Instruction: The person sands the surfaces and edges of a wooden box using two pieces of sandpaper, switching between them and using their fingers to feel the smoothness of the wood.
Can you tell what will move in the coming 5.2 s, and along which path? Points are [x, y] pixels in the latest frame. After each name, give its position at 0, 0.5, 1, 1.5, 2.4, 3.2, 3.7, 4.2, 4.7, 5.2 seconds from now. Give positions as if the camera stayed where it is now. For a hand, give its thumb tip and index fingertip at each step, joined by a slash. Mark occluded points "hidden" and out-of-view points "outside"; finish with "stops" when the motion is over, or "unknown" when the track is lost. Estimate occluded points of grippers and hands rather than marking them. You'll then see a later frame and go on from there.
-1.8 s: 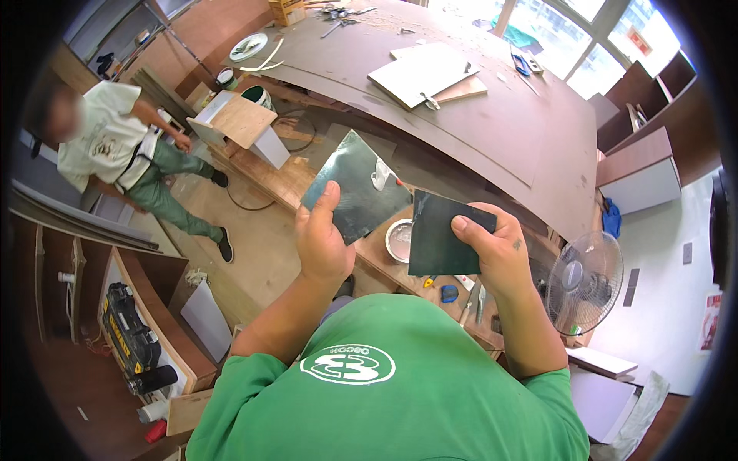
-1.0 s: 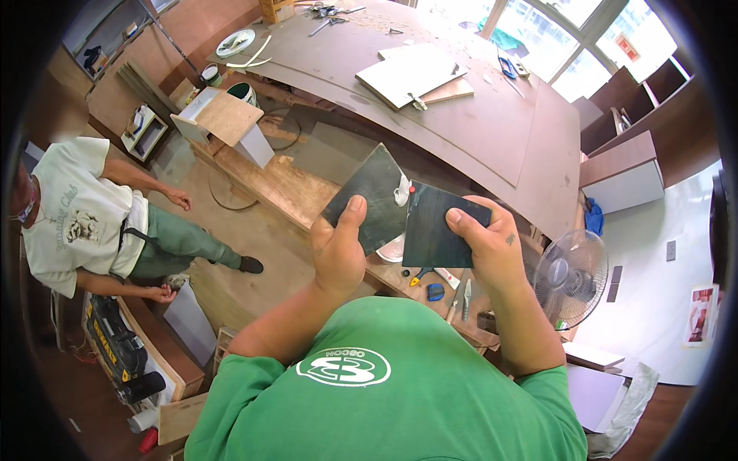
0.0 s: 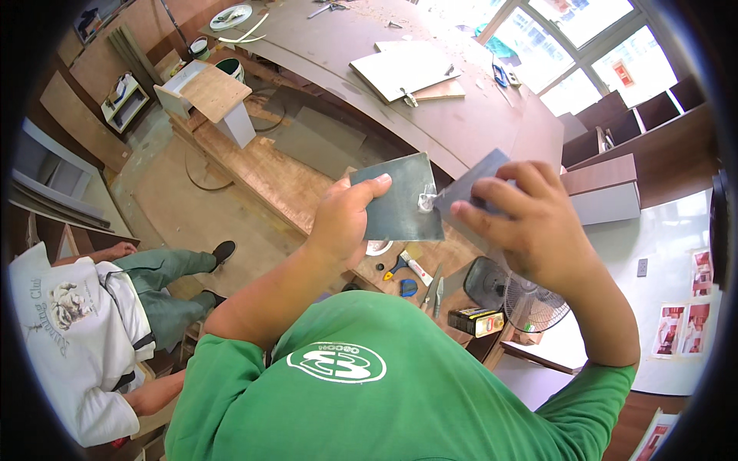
square metal scraper plate: [395, 199] [381, 192] [364, 170] [344, 145] [353, 133] [397, 173] [398, 175] [390, 162] [403, 165] [394, 154]
square metal scraper plate: [481, 198] [460, 172] [434, 157] [417, 110] [431, 106] [479, 181] [487, 154] [473, 159] [477, 171] [530, 193]
left hand: [384, 177]/[394, 175] [371, 168]/[381, 167] [355, 144]/[370, 144] [333, 121]/[347, 123] [341, 109]/[360, 111] [387, 147]/[404, 149] [385, 148]/[398, 149] [376, 137]/[395, 137] [391, 143]/[413, 140] [379, 142]/[399, 134]
right hand: [499, 229]/[463, 207] [489, 208]/[453, 186] [460, 200]/[419, 177] [449, 158]/[403, 126] [465, 163]/[416, 128] [517, 220]/[479, 191] [505, 216]/[467, 190] [504, 208]/[463, 182] [482, 213]/[462, 190] [531, 211]/[524, 191]

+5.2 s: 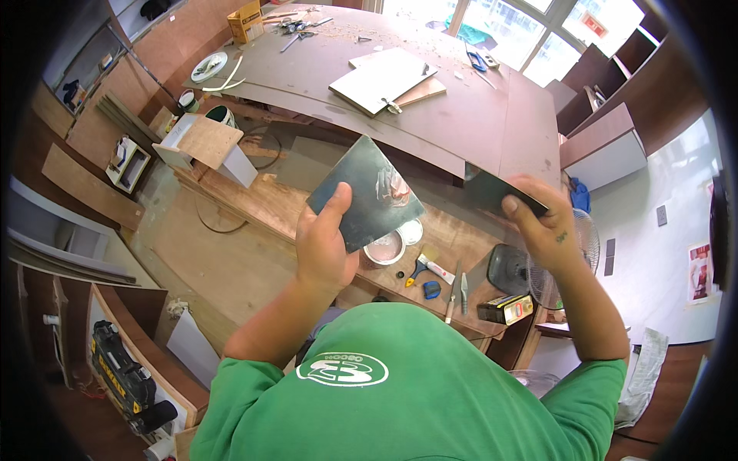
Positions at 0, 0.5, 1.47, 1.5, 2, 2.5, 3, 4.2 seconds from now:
square metal scraper plate: [364, 194] [384, 203] [387, 215] [385, 215] [387, 235] [377, 240] [369, 234] [374, 214]
square metal scraper plate: [499, 194] [448, 234] [434, 230] [438, 228] [450, 223] [470, 213] [450, 208] [440, 193]
left hand: [347, 187]/[366, 175] [353, 226]/[373, 192] [367, 218]/[388, 208] [365, 217]/[385, 210] [366, 219]/[389, 208] [362, 228]/[375, 210] [359, 221]/[373, 208] [360, 200]/[378, 192]
right hand: [505, 210]/[492, 194] [467, 224]/[451, 221] [459, 221]/[439, 215] [464, 219]/[444, 213] [455, 254]/[435, 246] [512, 236]/[473, 220] [484, 251]/[442, 230] [469, 228]/[431, 211]

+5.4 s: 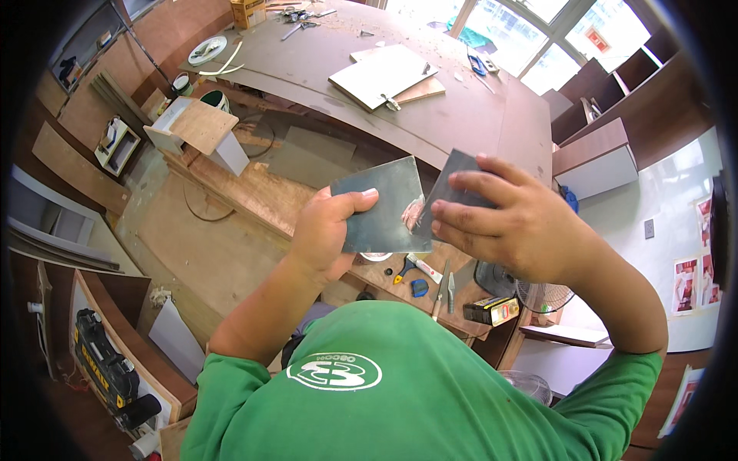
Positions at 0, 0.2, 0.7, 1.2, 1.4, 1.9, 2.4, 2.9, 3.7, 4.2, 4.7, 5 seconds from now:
square metal scraper plate: [382, 207] [387, 209] [398, 208] [419, 213] [427, 216] [456, 253] [389, 221] [266, 217] [138, 238] [122, 245] [106, 192] [97, 170]
square metal scraper plate: [459, 196] [466, 196] [488, 186] [489, 205] [495, 207] [534, 251] [497, 242] [366, 227] [164, 221] [123, 224] [155, 157] [130, 120]
left hand: [373, 193]/[387, 183] [377, 193]/[391, 185] [388, 194]/[402, 186] [410, 199]/[425, 188] [417, 205]/[428, 193] [449, 245]/[460, 221] [371, 234]/[381, 198] [233, 251]/[245, 201] [128, 245]/[147, 230] [110, 244]/[124, 229] [95, 192]/[108, 180] [86, 171]/[99, 160]
right hand: [483, 243]/[451, 223] [495, 235]/[463, 216] [510, 234]/[477, 212] [489, 241]/[475, 223] [508, 236]/[485, 224] [548, 233]/[536, 230] [503, 239]/[499, 234] [378, 212]/[368, 220] [165, 190]/[168, 198] [141, 240]/[115, 244] [171, 160]/[150, 166] [140, 117]/[127, 115]

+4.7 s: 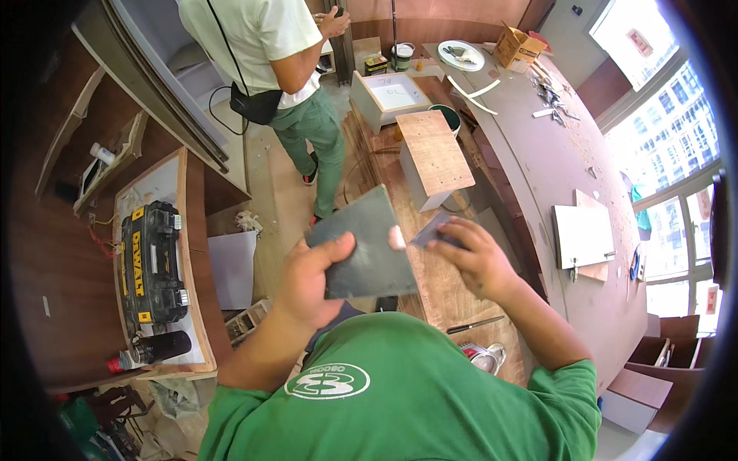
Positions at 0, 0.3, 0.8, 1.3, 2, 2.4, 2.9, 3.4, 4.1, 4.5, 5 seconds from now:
square metal scraper plate: [363, 248] [340, 157] [287, 68] [302, 48] [331, 39] [334, 48] [318, 87] [319, 146] [326, 170] stops
square metal scraper plate: [441, 233] [447, 152] [343, 41] [349, 19] [376, 21] [390, 40] [391, 75] [404, 105] [414, 122] stops
left hand: [346, 234]/[367, 216] [319, 139]/[344, 133] [284, 51]/[311, 57] [301, 34]/[324, 40] [331, 25]/[351, 31] [334, 37]/[351, 43] [314, 78]/[324, 82] [319, 139]/[324, 144] [327, 167]/[331, 171] stops
right hand: [457, 257]/[433, 246] [466, 171]/[450, 144] [351, 62]/[324, 57] [356, 34]/[335, 30] [387, 38]/[361, 27] [405, 54]/[383, 42] [400, 68]/[397, 75] [407, 117]/[397, 102] [415, 134]/[407, 120] stops

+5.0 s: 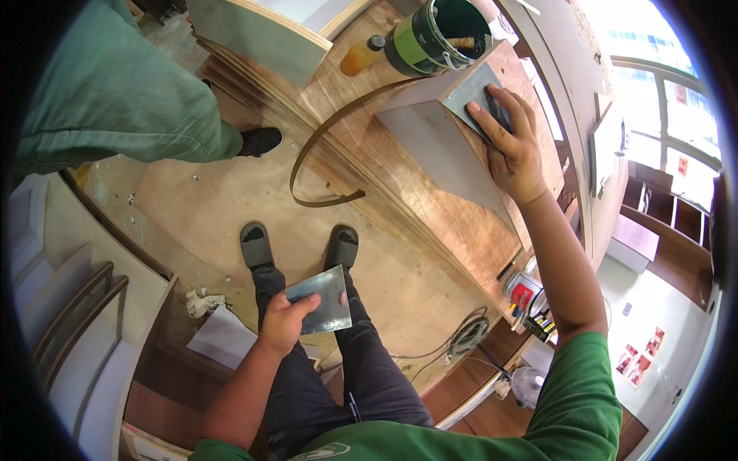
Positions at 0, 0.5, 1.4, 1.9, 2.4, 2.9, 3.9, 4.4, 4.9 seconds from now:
square metal scraper plate: [318, 301] [320, 299] [323, 298] [330, 293] [399, 250] [347, 259] [306, 277] stops
square metal scraper plate: [477, 103] [476, 102] [476, 106] [488, 117] [475, 258] [503, 199] [479, 115] [459, 129] [452, 140]
left hand: [315, 296]/[325, 289] [320, 298]/[328, 289] [322, 298]/[329, 289] [329, 292]/[337, 281] [391, 245]/[416, 216] [327, 254]/[356, 225] [287, 275]/[309, 248] stops
right hand: [490, 131]/[469, 106] [488, 133]/[466, 109] [485, 141]/[465, 110] [505, 151]/[478, 124] [485, 283]/[470, 281] [509, 226]/[503, 198] [489, 137]/[485, 100] [462, 163]/[462, 118] [449, 175]/[453, 127]

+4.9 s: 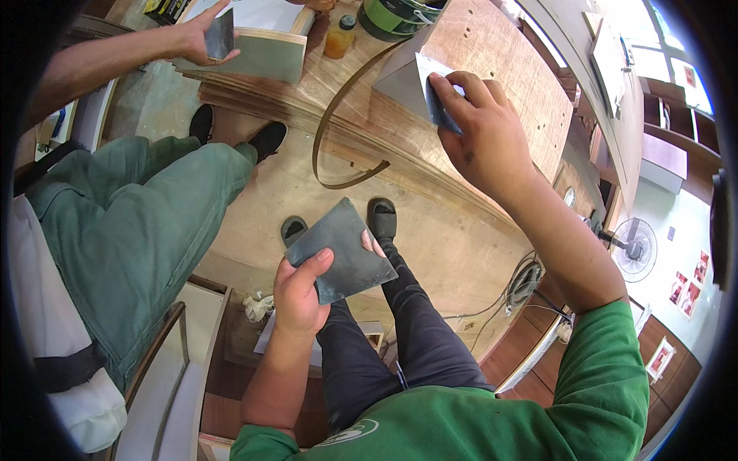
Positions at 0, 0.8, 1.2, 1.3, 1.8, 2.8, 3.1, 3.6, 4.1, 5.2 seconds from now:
square metal scraper plate: [340, 252] [341, 224] [373, 193] [375, 197] [355, 213] [351, 219] [349, 223] [356, 222] [358, 222] [378, 202]
square metal scraper plate: [439, 92] [466, 169] [444, 212] [440, 206] [452, 150] [426, 103] [426, 88] [421, 84] [421, 82] [487, 213]
left hand: [326, 253]/[334, 229] [327, 224]/[340, 195] [350, 194]/[369, 165] [354, 195]/[369, 170] [339, 213]/[360, 191] [342, 222]/[356, 201] [341, 226]/[355, 204] [348, 224]/[362, 206] [350, 222]/[363, 205] [370, 196]/[392, 180]
right hand: [448, 125]/[436, 80] [477, 196]/[462, 157] [449, 241]/[446, 207] [438, 240]/[439, 206] [453, 161]/[449, 139] [424, 115]/[426, 95] [423, 104]/[425, 84] [415, 99]/[421, 80] [416, 100]/[422, 80] [495, 197]/[476, 180]

